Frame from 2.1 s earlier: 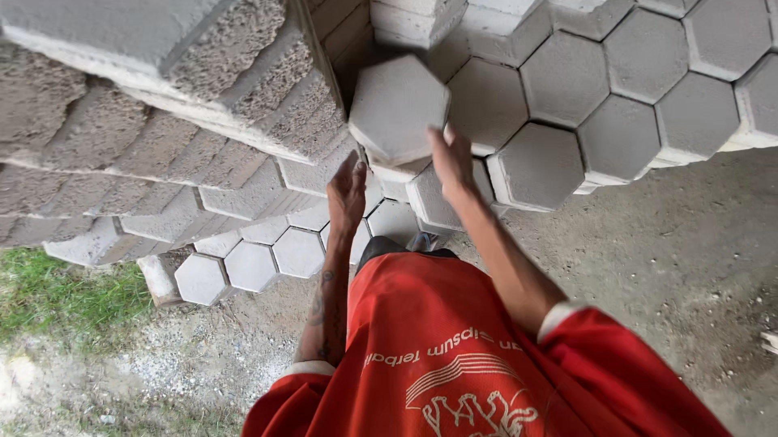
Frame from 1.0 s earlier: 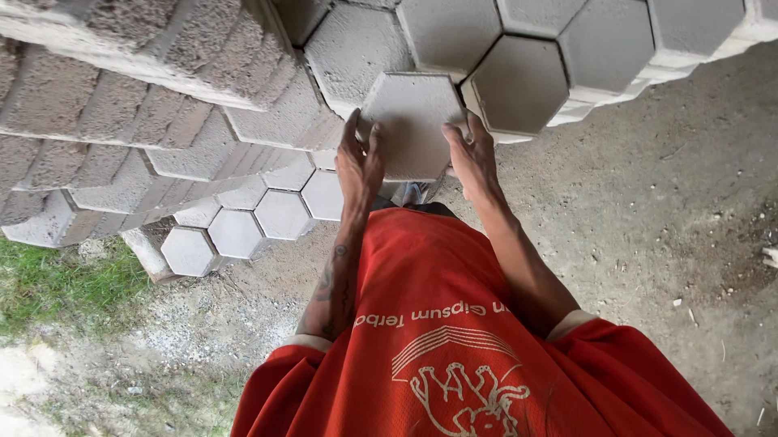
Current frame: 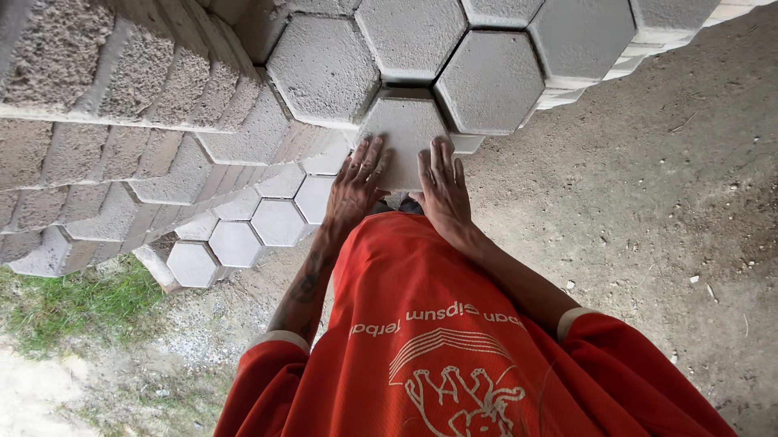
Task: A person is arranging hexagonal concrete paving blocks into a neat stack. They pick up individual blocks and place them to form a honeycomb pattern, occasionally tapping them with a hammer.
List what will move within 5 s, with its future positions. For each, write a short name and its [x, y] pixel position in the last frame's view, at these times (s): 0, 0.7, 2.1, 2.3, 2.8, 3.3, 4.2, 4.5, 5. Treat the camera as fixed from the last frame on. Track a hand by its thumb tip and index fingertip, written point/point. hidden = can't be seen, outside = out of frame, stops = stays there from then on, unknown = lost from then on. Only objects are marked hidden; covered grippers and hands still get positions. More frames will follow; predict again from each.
hexagonal concrete paving block: [404, 141] [407, 123] [374, 145] stops
hexagonal concrete paving block: hidden hidden outside outside outside outside outside [69, 248] [318, 264]
left hand: [394, 193]/[391, 153] [398, 176]/[397, 132] outside outside outside outside outside [46, 271]/outside [294, 268]/[290, 251]
right hand: [411, 194]/[418, 154] [411, 173]/[423, 137] outside outside outside outside outside [192, 245]/[204, 204] [346, 266]/[360, 255]

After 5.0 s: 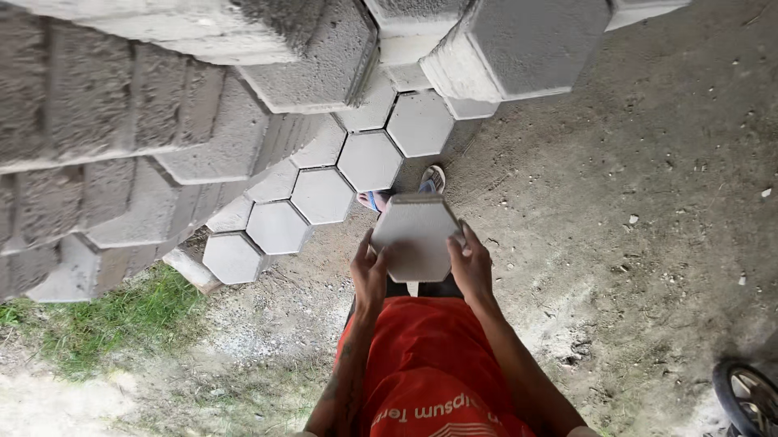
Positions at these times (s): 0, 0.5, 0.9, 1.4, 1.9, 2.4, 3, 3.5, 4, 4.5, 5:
hexagonal concrete paving block: [416, 239] [404, 155] [401, 117] [400, 101] stops
left hand: [386, 248]/[371, 228] [383, 158]/[368, 146] [380, 121]/[365, 108] [376, 118]/[379, 120] [380, 119]/[380, 119] [396, 175]/[393, 173] [313, 215]/[318, 185] unknown
right hand: [450, 236]/[460, 220] [429, 156]/[438, 145] [431, 123]/[436, 105] [432, 116]/[428, 115] [435, 112]/[433, 109] [424, 158]/[428, 156] [368, 179]/[365, 161] unknown

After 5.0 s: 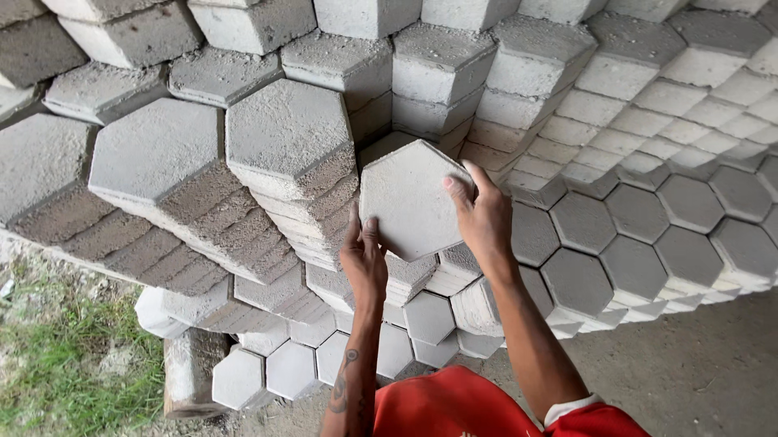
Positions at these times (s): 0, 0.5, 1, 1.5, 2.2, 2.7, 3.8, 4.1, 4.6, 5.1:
hexagonal concrete paving block: [415, 199] [422, 287] [426, 407] [427, 346] [428, 337] [428, 326] [432, 321] stops
left hand: [370, 219]/[354, 202] [381, 292]/[371, 270] [415, 376]/[402, 369] [419, 326]/[409, 319] [415, 354]/[426, 332] [419, 339]/[429, 319] [420, 336]/[431, 316] [402, 357]/[394, 331] [384, 366]/[383, 355] [383, 279]/[380, 259]
right hand: [448, 173]/[463, 160] [467, 299]/[478, 280] [459, 392]/[466, 390] [453, 336]/[457, 336] [431, 360]/[438, 337] [442, 348]/[442, 322] [434, 356]/[446, 332] [434, 372]/[445, 351] [428, 368]/[436, 357] [455, 227]/[463, 221]

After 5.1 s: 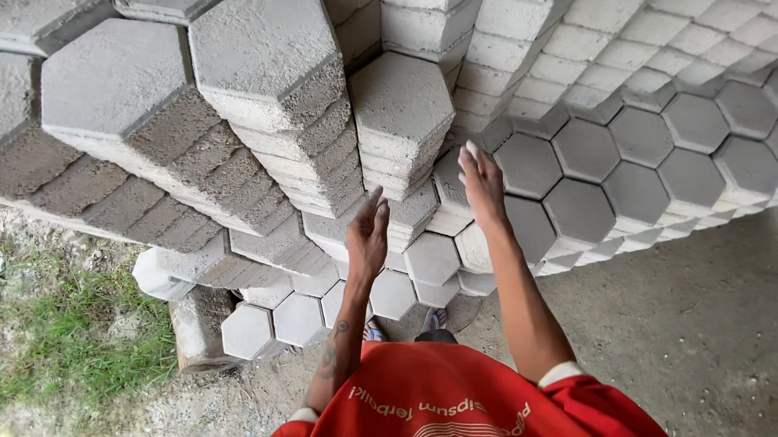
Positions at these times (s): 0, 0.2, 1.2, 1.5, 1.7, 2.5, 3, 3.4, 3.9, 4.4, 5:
hexagonal concrete paving block: [400, 97] [399, 102] [410, 139] [406, 149] [409, 154] [440, 305] [440, 262] [439, 256] [437, 253] [441, 243] [445, 241]
left hand: [388, 207]/[383, 188] [395, 176]/[377, 157] [381, 158]/[360, 160] [370, 171]/[359, 168] [365, 175]/[358, 166] [425, 299]/[411, 289] [429, 258]/[414, 253] [426, 266]/[412, 251] [418, 277]/[426, 262] [424, 272]/[429, 255] [427, 271]/[431, 254]
right hand: [462, 147]/[468, 144] [446, 97]/[451, 91] [443, 111]/[456, 101] [441, 123]/[450, 111] [446, 136]/[460, 121] [463, 307]/[469, 307] [457, 267]/[463, 266] [450, 279]/[470, 268] [435, 288]/[441, 265] [438, 278]/[443, 254] [441, 279]/[454, 260]

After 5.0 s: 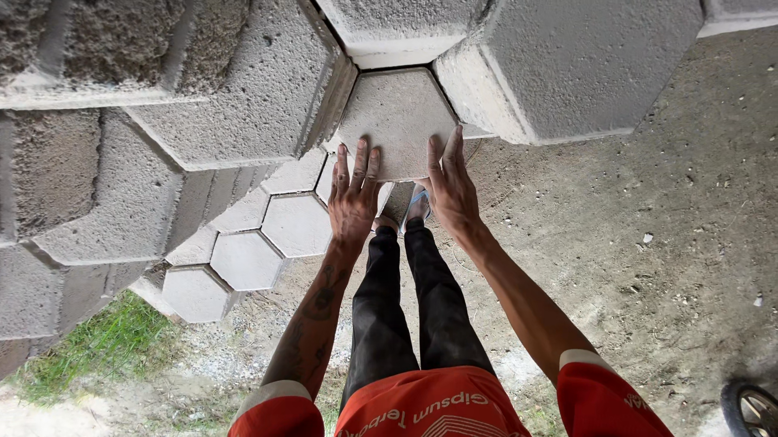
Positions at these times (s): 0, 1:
hexagonal concrete paving block: [396, 124] [382, 156]
left hand: [385, 178]/[380, 150] [377, 321]/[368, 297]
right hand: [416, 177]/[429, 139] [415, 300]/[427, 266]

